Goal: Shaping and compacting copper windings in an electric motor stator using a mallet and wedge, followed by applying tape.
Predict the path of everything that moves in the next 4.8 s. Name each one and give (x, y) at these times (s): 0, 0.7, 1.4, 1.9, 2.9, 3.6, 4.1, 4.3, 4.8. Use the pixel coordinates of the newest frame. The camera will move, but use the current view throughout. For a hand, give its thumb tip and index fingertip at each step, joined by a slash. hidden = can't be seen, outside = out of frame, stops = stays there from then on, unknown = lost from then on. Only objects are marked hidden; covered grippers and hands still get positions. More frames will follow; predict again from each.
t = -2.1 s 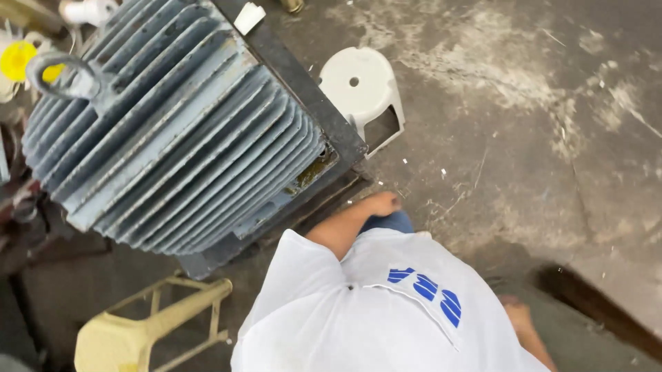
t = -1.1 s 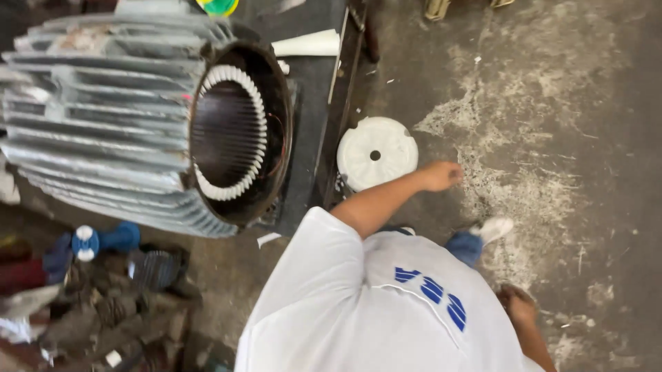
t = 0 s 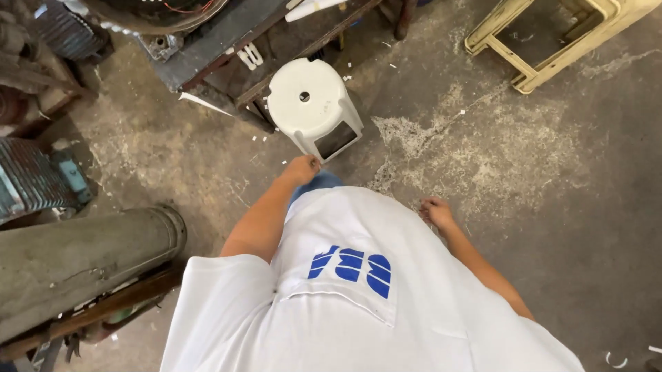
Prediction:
left hand: (318, 165)/(317, 163) (318, 191)/(317, 188) (287, 250)/(284, 248) (301, 229)/(297, 226) outside outside outside outside outside
right hand: (421, 202)/(420, 202) (436, 221)/(433, 220) (404, 282)/(400, 284) (424, 252)/(425, 248) outside outside outside outside outside

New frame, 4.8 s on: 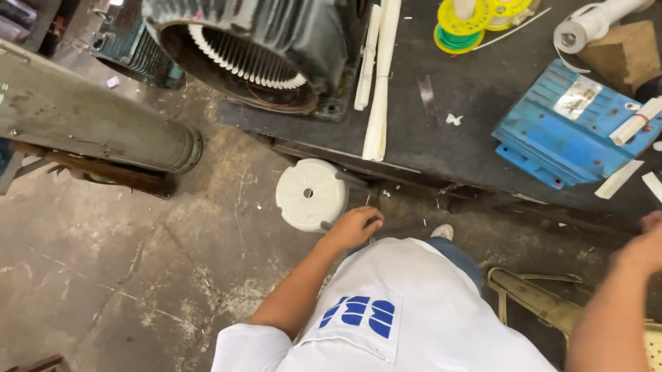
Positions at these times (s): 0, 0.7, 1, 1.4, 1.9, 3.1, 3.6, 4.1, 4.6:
roll of masking tape: (571, 198) (410, 235) (382, 252) (389, 244) (405, 220) (397, 181) (405, 189) (424, 221) (440, 240)
left hand: (380, 222)/(381, 222) (377, 250)/(378, 234) (384, 277)/(375, 229) (385, 255)/(384, 223) (407, 252)/(403, 190) (377, 188)/(392, 160) (383, 196)/(398, 171) (409, 226)/(421, 205) (422, 244)/(427, 224)
right hand: (659, 214)/(650, 217) (413, 252)/(420, 244) (391, 272)/(395, 265) (400, 265)/(404, 229) (413, 236)/(423, 196) (416, 200)/(426, 180) (422, 196)/(425, 180) (438, 199)/(434, 193) (447, 211)/(442, 208)

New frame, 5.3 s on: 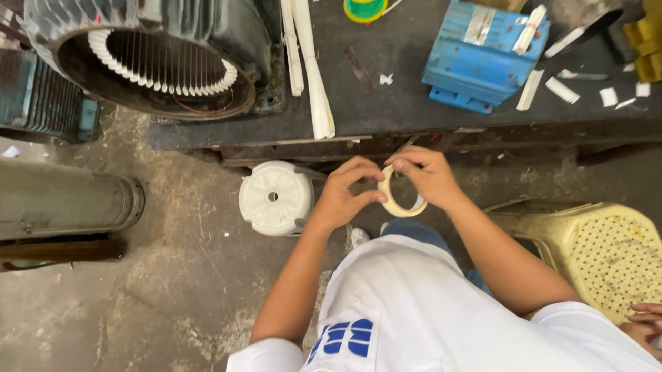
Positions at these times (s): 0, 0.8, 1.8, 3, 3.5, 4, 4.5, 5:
roll of masking tape: (402, 191) (282, 245) outside outside outside outside outside outside
left hand: (388, 195)/(386, 178) (247, 248)/(250, 244) outside outside outside outside outside outside
right hand: (394, 161)/(388, 163) (259, 227)/(260, 233) outside outside outside outside outside outside

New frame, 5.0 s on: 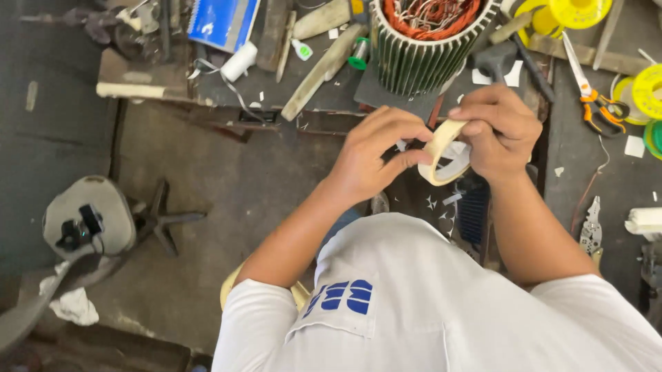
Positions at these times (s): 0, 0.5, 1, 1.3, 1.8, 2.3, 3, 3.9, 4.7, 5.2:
roll of masking tape: (446, 152) (413, 17) outside outside outside outside outside outside outside outside
left hand: (434, 154)/(432, 140) (399, 15)/(395, 23) outside outside outside outside outside/(446, 6) outside unknown
right hand: (467, 123)/(451, 112) (442, 24)/(438, 23) outside outside outside outside outside outside unknown

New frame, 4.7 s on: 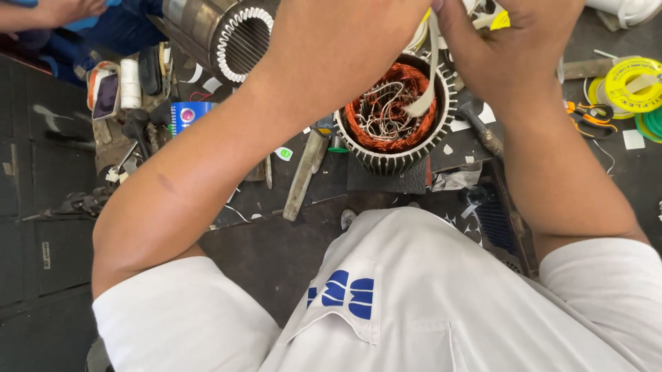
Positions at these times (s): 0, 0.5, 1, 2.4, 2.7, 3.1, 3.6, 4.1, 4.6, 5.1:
roll of masking tape: (372, 24) (378, 22) (293, 146) (291, 138) stops
strip of masking tape: hidden hidden (474, 41) (351, 70) (347, 74) (347, 73) (369, 55) (378, 51) (382, 48) (392, 47)

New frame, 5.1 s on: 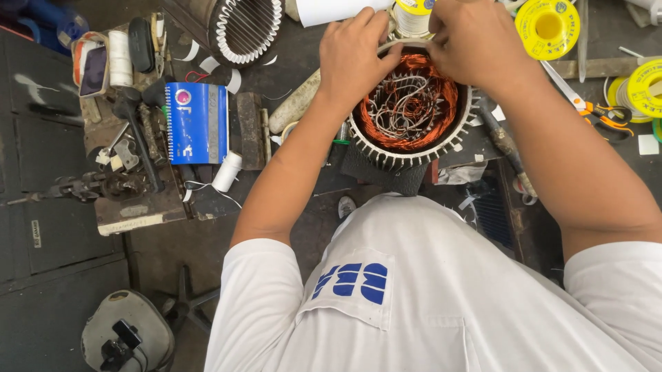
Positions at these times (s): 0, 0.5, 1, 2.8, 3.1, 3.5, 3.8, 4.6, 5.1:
strip of masking tape: (410, 42) (420, 40) (426, 43) (440, 52) (443, 49) (440, 49) (443, 51) (401, 43) (377, 52)
left hand: (399, 43)/(379, 42) (425, 42)/(409, 21) (422, 36)/(408, 39) unknown
right hand: (437, 43)/(442, 35) (450, 44)/(445, 44) (450, 44)/(443, 45) (456, 63)/(465, 39) (447, 55)/(464, 46) (448, 44)/(456, 48) (463, 55)/(470, 58) (421, 44)/(425, 33) (387, 37)/(388, 38)

